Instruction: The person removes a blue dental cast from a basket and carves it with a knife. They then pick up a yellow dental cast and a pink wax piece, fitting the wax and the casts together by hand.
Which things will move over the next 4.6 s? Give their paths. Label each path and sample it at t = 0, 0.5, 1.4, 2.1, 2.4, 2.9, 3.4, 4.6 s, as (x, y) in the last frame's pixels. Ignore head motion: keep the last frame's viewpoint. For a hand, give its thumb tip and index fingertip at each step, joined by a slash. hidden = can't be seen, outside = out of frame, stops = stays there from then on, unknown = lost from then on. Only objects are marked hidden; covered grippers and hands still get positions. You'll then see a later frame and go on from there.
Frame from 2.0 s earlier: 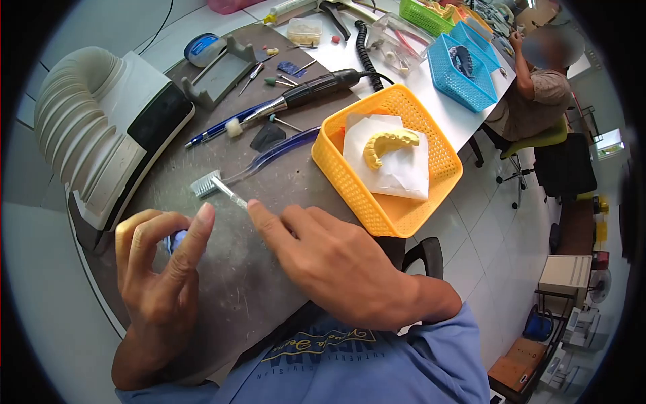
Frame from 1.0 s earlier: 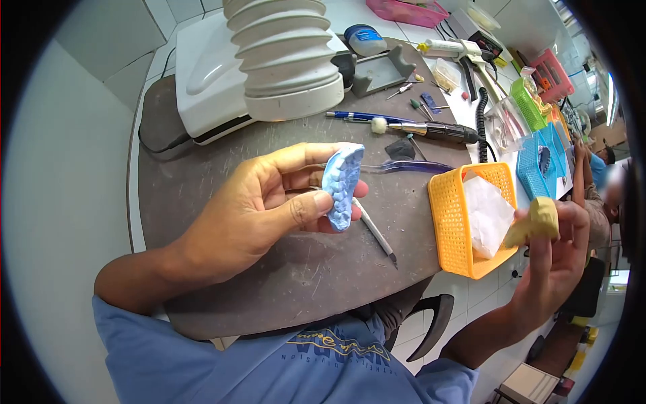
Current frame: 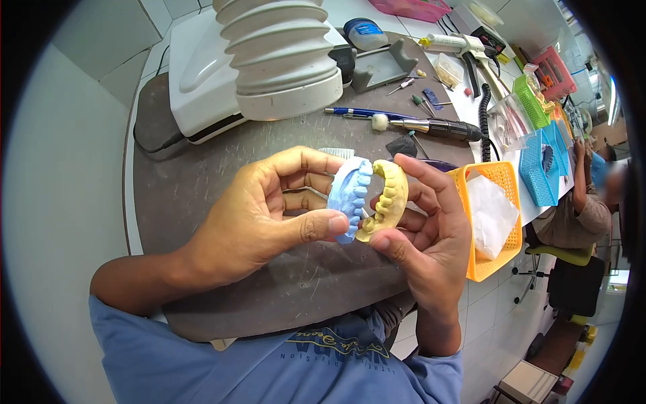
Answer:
blue dental cast: (349, 197) (353, 198) (360, 198) (361, 204) (355, 203) (353, 204) stops
yellow dental cast: (389, 199) (383, 202) (385, 211) (386, 214) (381, 212) (378, 213) (375, 213) (372, 210)
left hand: (351, 226)/(350, 171) (350, 244)/(347, 177) (347, 233)/(360, 179) (352, 228)/(362, 181) (350, 226)/(354, 180) (350, 229)/(347, 168) (355, 227)/(348, 165) (345, 227)/(355, 177)
right hand: (371, 234)/(402, 154) (359, 241)/(398, 162) (360, 242)/(393, 166) (363, 246)/(403, 169) (372, 244)/(402, 180) (374, 244)/(395, 189) (374, 240)/(393, 186) (362, 246)/(393, 175)

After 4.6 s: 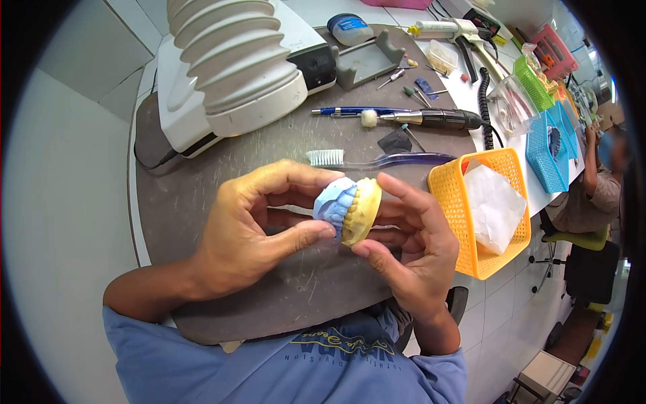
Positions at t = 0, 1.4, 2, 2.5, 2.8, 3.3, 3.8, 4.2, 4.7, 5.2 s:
blue dental cast: (334, 205) (336, 229) (365, 218) (371, 214) (374, 220) stops
yellow dental cast: (361, 211) (350, 209) (343, 210) (346, 210) (347, 216) (347, 212) (350, 216) (351, 218) (348, 213) (346, 215)
left hand: (330, 231)/(338, 180) (328, 219)/(337, 167) (340, 246)/(340, 178) (343, 247)/(342, 175) (343, 251)/(342, 177) (346, 251)/(345, 176) (339, 257)/(342, 175) (341, 263)/(347, 179) (342, 244)/(346, 177) (342, 256)/(345, 185)
right hand: (353, 248)/(380, 173) (355, 242)/(353, 190) (370, 206)/(380, 168) (373, 241)/(387, 190) (371, 250)/(395, 197) (373, 250)/(390, 196) (365, 252)/(387, 199) stops

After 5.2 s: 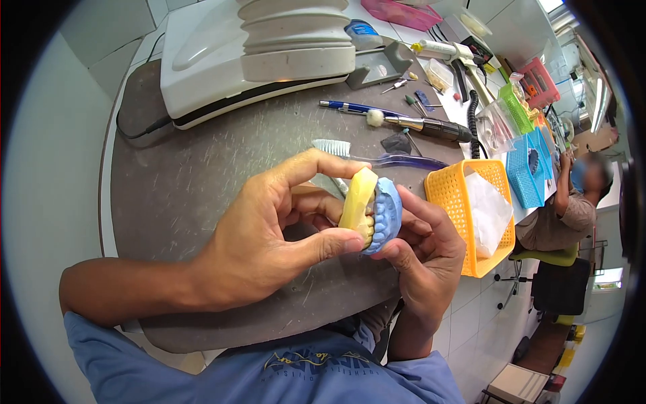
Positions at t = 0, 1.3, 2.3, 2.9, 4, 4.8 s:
blue dental cast: (385, 215) (388, 222) (353, 244) (324, 235) (330, 238) (331, 235)
yellow dental cast: (357, 205) (360, 213) (276, 173) stops
silver carving knife: (341, 186) (341, 186) (341, 186) (370, 206) (372, 295) (372, 292)
left hand: (359, 245)/(359, 173) (359, 261)/(363, 175) (353, 249)/(354, 203) (318, 254)/(329, 223) (321, 253)/(331, 235) (327, 248)/(327, 232)
right hand: (377, 249)/(398, 190) (380, 253)/(401, 192) (365, 262)/(370, 207) (381, 253)/(384, 228) (353, 277)/(365, 274) (351, 282)/(363, 269)

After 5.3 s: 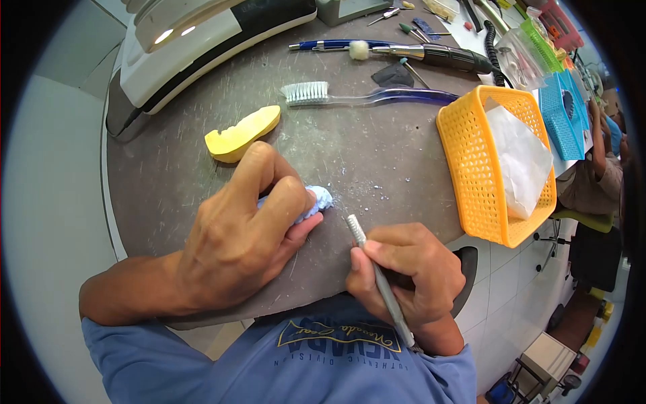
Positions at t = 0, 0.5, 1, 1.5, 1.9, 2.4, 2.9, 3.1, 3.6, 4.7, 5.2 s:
blue dental cast: (312, 201) (313, 203) (316, 201) (313, 212) (307, 208) (309, 206) (299, 209) (300, 211) (310, 213) (310, 203) (310, 202)
silver carving knife: (378, 277) (366, 278) (362, 276) (385, 274) (372, 276) (365, 274) (357, 274) (353, 272) (351, 269) (366, 280) (358, 275)
left hand: (304, 218)/(300, 203) (303, 225)/(312, 209) (307, 219)/(317, 205) (301, 233)/(316, 218) (304, 221)/(300, 200) (305, 219)/(300, 196) (300, 216)/(295, 198) (303, 215)/(296, 201) (304, 222)/(307, 211) (301, 220)/(308, 201) (303, 221)/(309, 209)
right hand: (352, 246)/(368, 243) (345, 252)/(359, 249) (346, 258)/(354, 249) (355, 242)/(379, 239) (345, 247)/(364, 243) (337, 251)/(352, 243) (337, 249)/(346, 241) (336, 246)/(346, 243) (340, 241)/(346, 242) (342, 262)/(350, 245) (338, 244)/(351, 252)

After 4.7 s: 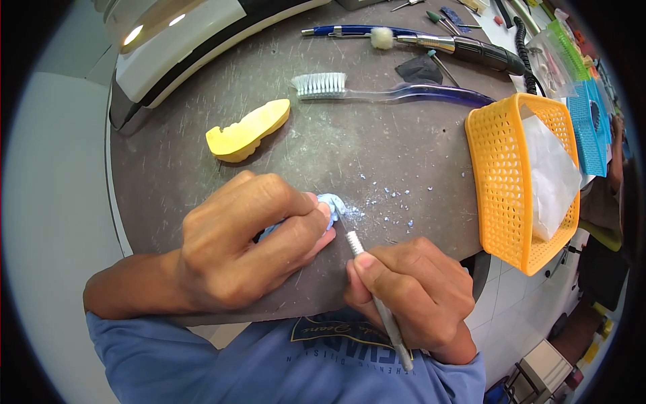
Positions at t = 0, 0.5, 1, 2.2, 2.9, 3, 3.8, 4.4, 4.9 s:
blue dental cast: (323, 211) (322, 210) (320, 214) (317, 214) (319, 211) (317, 210) (314, 213) (304, 211) (308, 217)
silver carving knife: (378, 296) (370, 292) (396, 299) (390, 298) (387, 296) (385, 294) (382, 300) (374, 296) (367, 281)
left hand: (312, 228)/(321, 212) (315, 229)/(321, 221) (309, 228)/(316, 215) (306, 229)/(312, 213) (307, 230)/(312, 209) (306, 229)/(312, 207) (304, 226)/(308, 209) (295, 220)/(287, 204) (306, 227)/(300, 212)
right hand: (354, 276)/(363, 262) (351, 256)/(364, 268) (370, 261)/(386, 265) (363, 265)/(382, 263) (359, 269)/(373, 266) (357, 268)/(371, 265) (366, 259)/(378, 265) (352, 261)/(365, 262) (349, 242)/(363, 245)

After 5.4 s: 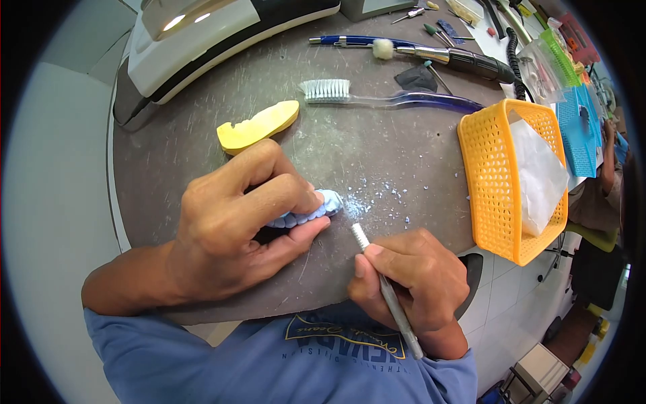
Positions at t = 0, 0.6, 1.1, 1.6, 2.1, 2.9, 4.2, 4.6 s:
blue dental cast: (311, 210) (312, 209) (322, 212) (324, 207) (329, 224) (320, 216) (400, 125) (431, 114)
yellow dental cast: (257, 126) (257, 126) (257, 126) (257, 126) (257, 126) (257, 126) (276, 125) (273, 128)
silver carving knife: (385, 285) (403, 274) (361, 288) (351, 286) (384, 274) (364, 138) stops
left hand: (303, 221)/(297, 204) (308, 223)/(307, 197) (317, 248)/(314, 205) (316, 235)/(313, 200) (318, 246)/(324, 227) (313, 231)/(326, 213) (258, 112)/(288, 67) (254, 105)/(289, 74)
right hand: (358, 251)/(372, 251) (368, 244)/(393, 230) (340, 253)/(358, 260) (334, 255)/(348, 255) (359, 238)/(374, 239) (348, 224)/(336, 181) (403, 156)/(414, 87) (554, 136)/(556, 134)

